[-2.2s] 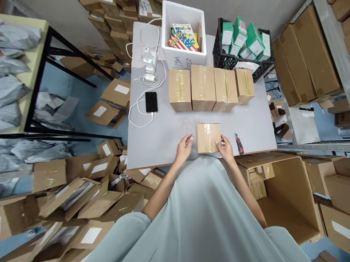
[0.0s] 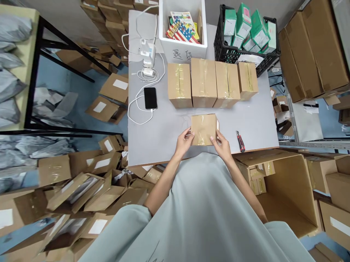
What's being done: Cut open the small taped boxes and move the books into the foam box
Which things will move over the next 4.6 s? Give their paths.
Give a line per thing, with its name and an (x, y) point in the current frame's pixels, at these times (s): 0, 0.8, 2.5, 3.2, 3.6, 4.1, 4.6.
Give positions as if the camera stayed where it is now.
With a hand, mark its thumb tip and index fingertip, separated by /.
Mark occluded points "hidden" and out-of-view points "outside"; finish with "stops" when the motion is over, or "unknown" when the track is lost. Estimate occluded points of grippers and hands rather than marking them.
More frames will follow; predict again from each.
small taped cardboard box with white label: (204, 130) (204, 132) (198, 133) (200, 137) stops
left hand: (194, 133)/(192, 127) (186, 133)/(186, 132) (177, 129)/(181, 130) (183, 137)/(182, 136) stops
right hand: (211, 137)/(213, 129) (218, 138)/(215, 132) unknown

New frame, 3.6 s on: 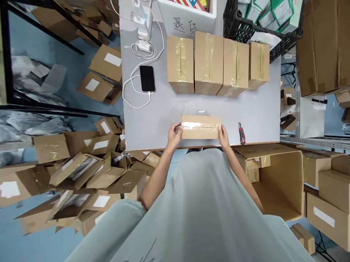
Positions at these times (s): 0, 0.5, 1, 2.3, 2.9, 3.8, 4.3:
small taped cardboard box with white label: (201, 127) (200, 127) (200, 127) (199, 127) (199, 128) (200, 127) (207, 120)
left hand: (183, 126)/(182, 123) (183, 125)/(180, 123) (181, 126)/(180, 125) (177, 131)/(181, 130) (208, 145)/(201, 157) (182, 132)/(183, 134) unknown

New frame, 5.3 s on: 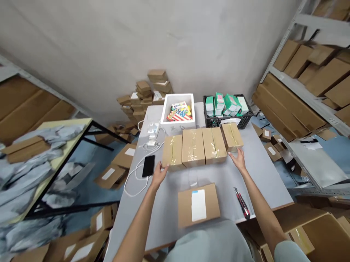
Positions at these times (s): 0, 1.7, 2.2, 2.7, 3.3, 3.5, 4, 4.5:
small taped cardboard box with white label: (199, 205) (199, 202) (202, 200) (203, 203) (209, 203) (209, 197) stops
red and black utility knife: (242, 204) (243, 201) (231, 199) (222, 197) (227, 209) (225, 207) (223, 198) (189, 211)
medium cardboard box with yellow tape: (172, 152) (202, 142) stops
large cardboard box with yellow tape: (193, 147) (219, 137) stops
tall cardboard box with yellow tape: (214, 145) (236, 136) stops
left hand: (169, 164)/(163, 161) (185, 194)/(177, 190) (190, 203)/(185, 199) (180, 196)/(185, 192) (192, 211)/(190, 202) (194, 214)/(190, 202) (200, 206)/(191, 192) (204, 209)/(196, 192)

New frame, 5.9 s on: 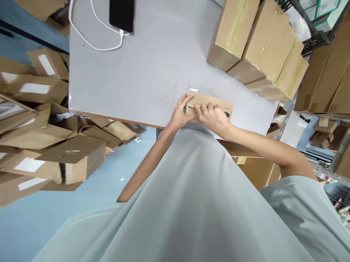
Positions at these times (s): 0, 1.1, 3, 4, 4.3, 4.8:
red and black utility knife: (211, 111) (245, 117) hidden (236, 118) (213, 124) (205, 123)
left hand: (199, 114)/(193, 96) (200, 116)/(193, 95) (198, 120)/(197, 96) (197, 118)/(199, 98) (195, 117)/(199, 98) (195, 102)/(198, 99)
right hand: (204, 111)/(200, 108) (244, 119)/(235, 112) unknown

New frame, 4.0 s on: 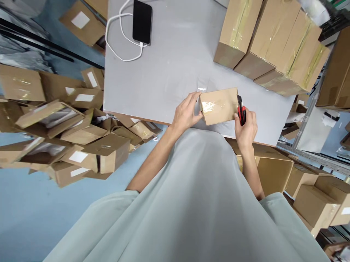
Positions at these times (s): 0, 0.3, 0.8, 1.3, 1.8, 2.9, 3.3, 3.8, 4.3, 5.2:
small taped cardboard box with white label: (219, 106) (220, 106) (216, 103) (214, 101) (217, 103) (214, 106) (208, 109) (208, 108) (207, 106) (209, 111)
red and black utility knife: (241, 111) (217, 117) (208, 116) (205, 115) (205, 120) (237, 120) (232, 121) (228, 124) (226, 121) (225, 135)
left hand: (202, 112)/(204, 93) (200, 112)/(203, 93) (199, 96)/(203, 94) (202, 95)/(204, 95) (201, 97)/(204, 97) (200, 91)/(203, 89) (226, 104)/(227, 98) (225, 105)/(227, 99) (227, 104)/(229, 100) (227, 110)/(231, 105)
right hand: (234, 115)/(238, 107) (214, 123)/(215, 110) (208, 120)/(209, 109) (205, 122)/(209, 111) (208, 130)/(209, 118) (232, 116)/(232, 123) (228, 121)/(228, 126) (228, 125)/(229, 119) (225, 125)/(231, 119) (223, 140)/(226, 137)

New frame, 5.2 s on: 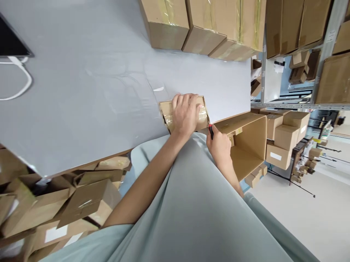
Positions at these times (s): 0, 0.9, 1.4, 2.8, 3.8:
small taped cardboard box with white label: (184, 114) (186, 115) (188, 114) (174, 124) (199, 98)
red and black utility knife: (211, 129) (208, 116) (212, 122) (200, 113) (213, 99)
left hand: (202, 105)/(203, 98) (203, 102)/(195, 96) (203, 103)/(195, 96) (148, 122)/(145, 114) (187, 115)/(174, 100)
right hand: (211, 134)/(212, 129) (211, 122)/(208, 110) (216, 127)/(213, 116) (193, 112)/(195, 114) (214, 100)/(210, 100)

